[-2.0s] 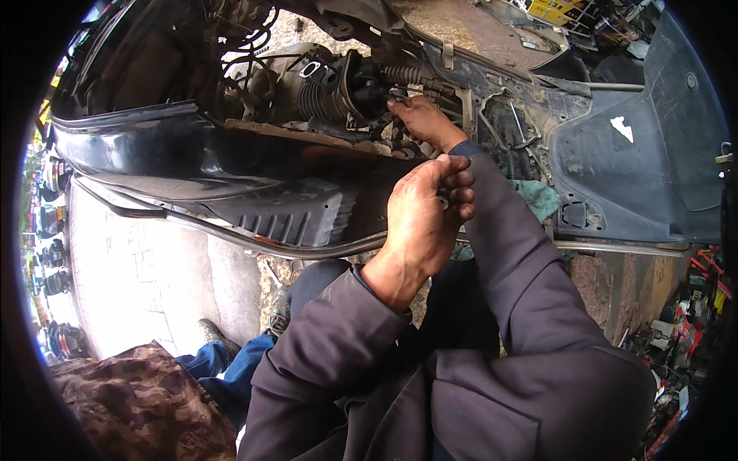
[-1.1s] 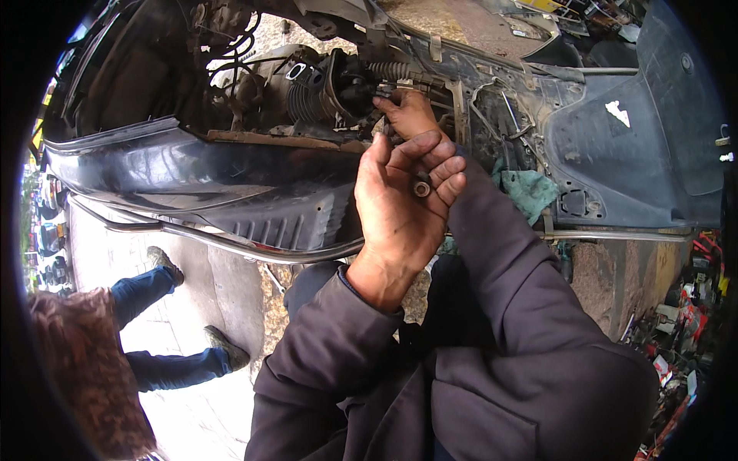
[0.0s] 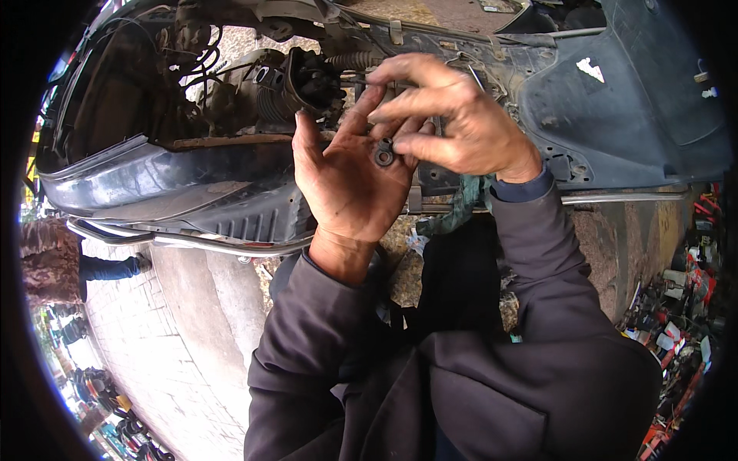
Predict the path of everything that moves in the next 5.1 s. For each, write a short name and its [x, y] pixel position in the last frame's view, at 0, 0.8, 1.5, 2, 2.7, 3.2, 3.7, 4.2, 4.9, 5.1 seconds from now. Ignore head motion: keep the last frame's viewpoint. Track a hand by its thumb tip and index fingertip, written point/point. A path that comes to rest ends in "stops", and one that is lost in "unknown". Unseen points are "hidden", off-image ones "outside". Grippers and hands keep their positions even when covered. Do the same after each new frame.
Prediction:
long silver bolt: [475, 77] [475, 77] [475, 77] [475, 77] [475, 77] [475, 77] [475, 77] [480, 82] [322, 47] [321, 47]
left hand: [294, 115]/[386, 87] [373, 122]/[396, 126] [379, 138]/[411, 138] [398, 135]/[418, 136] [402, 136]/[423, 136] [415, 131]/[430, 135] [368, 140]/[399, 135] [379, 145]/[408, 148] [388, 143]/[410, 143] [378, 143]/[401, 141]
right hand: [399, 140]/[387, 119] [365, 76]/[366, 65] [338, 75]/[347, 69] [342, 71]/[353, 67] [342, 58]/[352, 66] [368, 74]/[360, 62] [415, 68]/[423, 65] [489, 97]/[498, 90] [339, 42]/[338, 37] [337, 41]/[333, 35]

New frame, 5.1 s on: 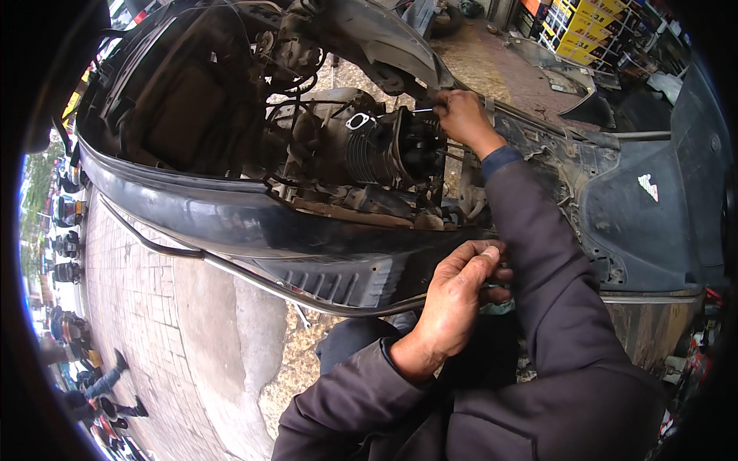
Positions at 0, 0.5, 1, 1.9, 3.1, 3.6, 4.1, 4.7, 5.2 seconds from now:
left hand: [491, 250]/[503, 247] [500, 241]/[509, 244] [502, 231]/[511, 235] [490, 248]/[503, 244] [461, 244]/[494, 244] [496, 252]/[512, 251] [502, 255]/[513, 253] [492, 252]/[507, 251] [494, 255]/[510, 253]
right hand: [438, 108]/[435, 100] [443, 99]/[445, 92] [442, 100]/[434, 98] [417, 108]/[413, 97] [586, 229]/[587, 221] [598, 205]/[601, 203] [448, 119]/[454, 118] [448, 114]/[452, 115] [430, 113]/[429, 115]

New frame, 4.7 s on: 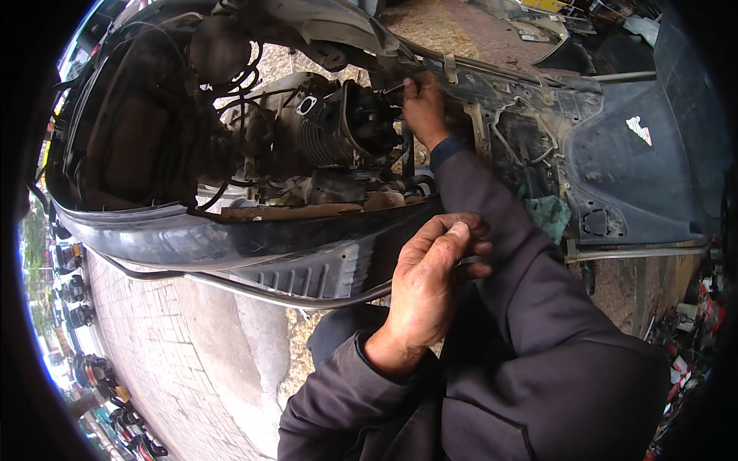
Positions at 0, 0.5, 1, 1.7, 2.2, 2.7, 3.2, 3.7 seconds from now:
right hand: [404, 79]/[410, 79] [384, 82]/[385, 83] [384, 98]/[376, 90] [397, 82]/[394, 84] [389, 85]/[385, 83] [387, 108]/[378, 83] [385, 106]/[378, 82] [385, 91]/[376, 85]

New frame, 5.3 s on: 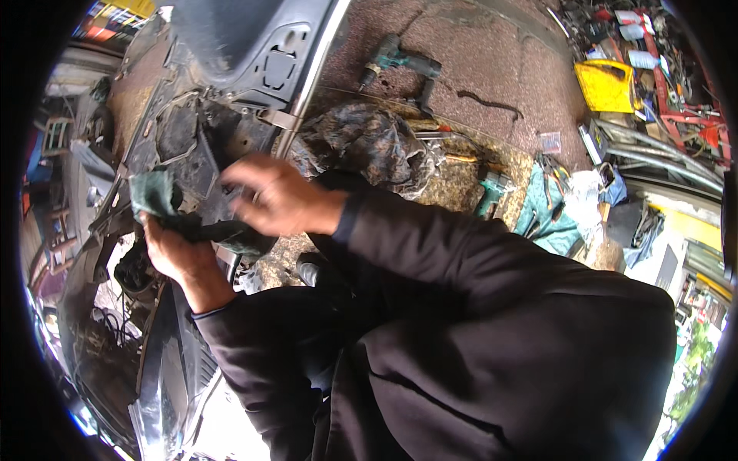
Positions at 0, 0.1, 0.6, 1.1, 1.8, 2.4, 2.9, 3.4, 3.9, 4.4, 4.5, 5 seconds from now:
green rag: [173, 210] [168, 207] [205, 152] stops
dirty patterned cloth: [363, 144] [359, 136] [371, 140] [399, 107] [446, 108] [403, 136] [395, 144] [356, 163] [360, 197] [305, 271] [277, 295] [259, 305]
green cordless impact wrench: [494, 188] [494, 188] [494, 188] [494, 188] [494, 188] [494, 188] [494, 188] [494, 188] [514, 163] [444, 50] [416, 37] [372, 3]
left hand: [148, 210]/[162, 197] [134, 204]/[145, 193] [273, 110]/[290, 97] [266, 103]/[253, 73] [375, 95]/[347, 67] [333, 94]/[333, 86] [335, 111]/[324, 98] [276, 137]/[249, 120] [390, 214]/[353, 180] [267, 250]/[256, 244] [219, 267]/[229, 267] [190, 285]/[208, 283]
right hand: [247, 196]/[237, 172] [327, 146]/[331, 116] [325, 132]/[312, 127] [325, 127]/[344, 82] [399, 81]/[397, 65] [534, 226]/[534, 223] [539, 213]/[542, 214] [493, 210]/[509, 207] [509, 176]/[510, 172] [406, 88]/[395, 75] [393, 85]/[382, 73] [383, 70]/[370, 60]

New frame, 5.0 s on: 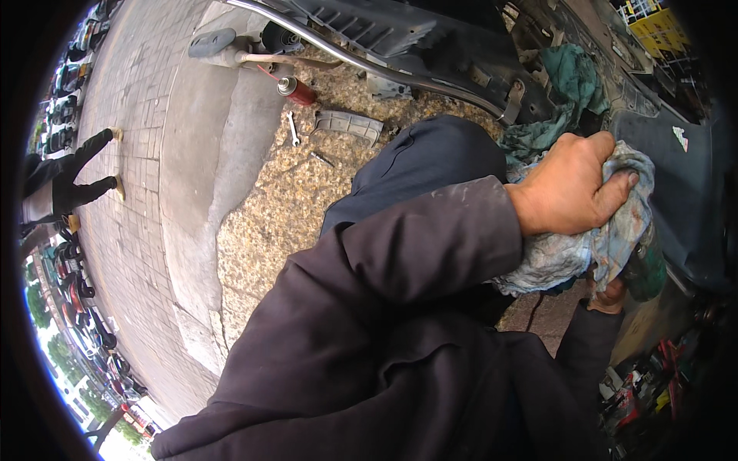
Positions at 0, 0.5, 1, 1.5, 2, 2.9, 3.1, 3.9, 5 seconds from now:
dirty patterned cloth: [588, 230] [586, 236] [468, 79] [477, 83] [415, 148] [382, 119] [404, 114] [426, 165] [426, 165]
green cordless impact wrench: [643, 267] [637, 271] [572, 243] [560, 277] [579, 318] [347, 391] [335, 409] [257, 425] outside
left hand: [626, 180]/[600, 173] [623, 184]/[607, 177] [507, 42]/[495, 36] [493, 47]/[488, 39] [581, 190]/[583, 179] [464, 201]/[459, 194] [482, 131]/[491, 109] [331, 354]/[334, 348] [340, 447]/[354, 445]
right hand: [595, 256]/[600, 246] [597, 252]/[603, 240] [571, 252]/[577, 238] [569, 251]/[574, 234] [575, 338]/[588, 310] [342, 418]/[376, 408] [325, 422]/[349, 417] [258, 424]/[268, 423] outside

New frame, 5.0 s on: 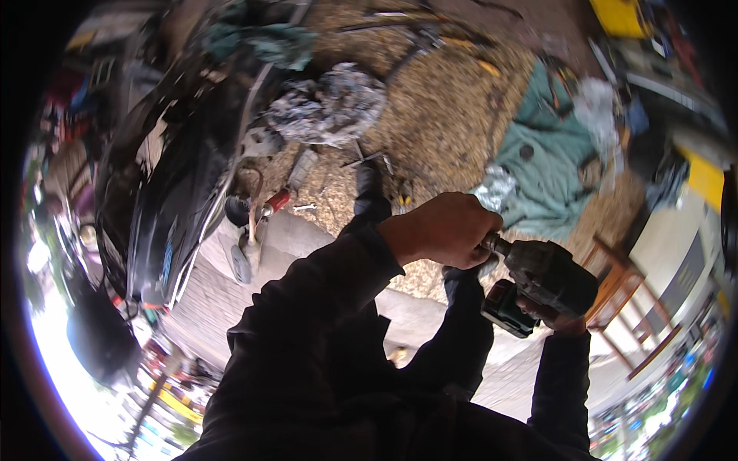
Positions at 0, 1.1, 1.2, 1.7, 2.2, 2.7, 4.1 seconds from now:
green cordless impact wrench: [542, 280] outside [207, 6] [189, 10] [186, 33] [201, 52] [199, 55]
chrome socket: [489, 241] [207, 82] [200, 79] [174, 70] [174, 74] [193, 98] [196, 103]
left hand: [478, 249]/[478, 234] [203, 98]/[213, 84] [198, 107]/[208, 92] [172, 83]/[177, 68] [163, 83]/[168, 80] [188, 90]/[192, 85] [187, 95]/[190, 91]
right hand: [515, 309]/[524, 272] [251, 15]/[223, 32] [220, 6]/[198, 41] [195, 36]/[194, 40] [187, 50]/[195, 50] [206, 64]/[212, 63] [202, 68]/[205, 67]

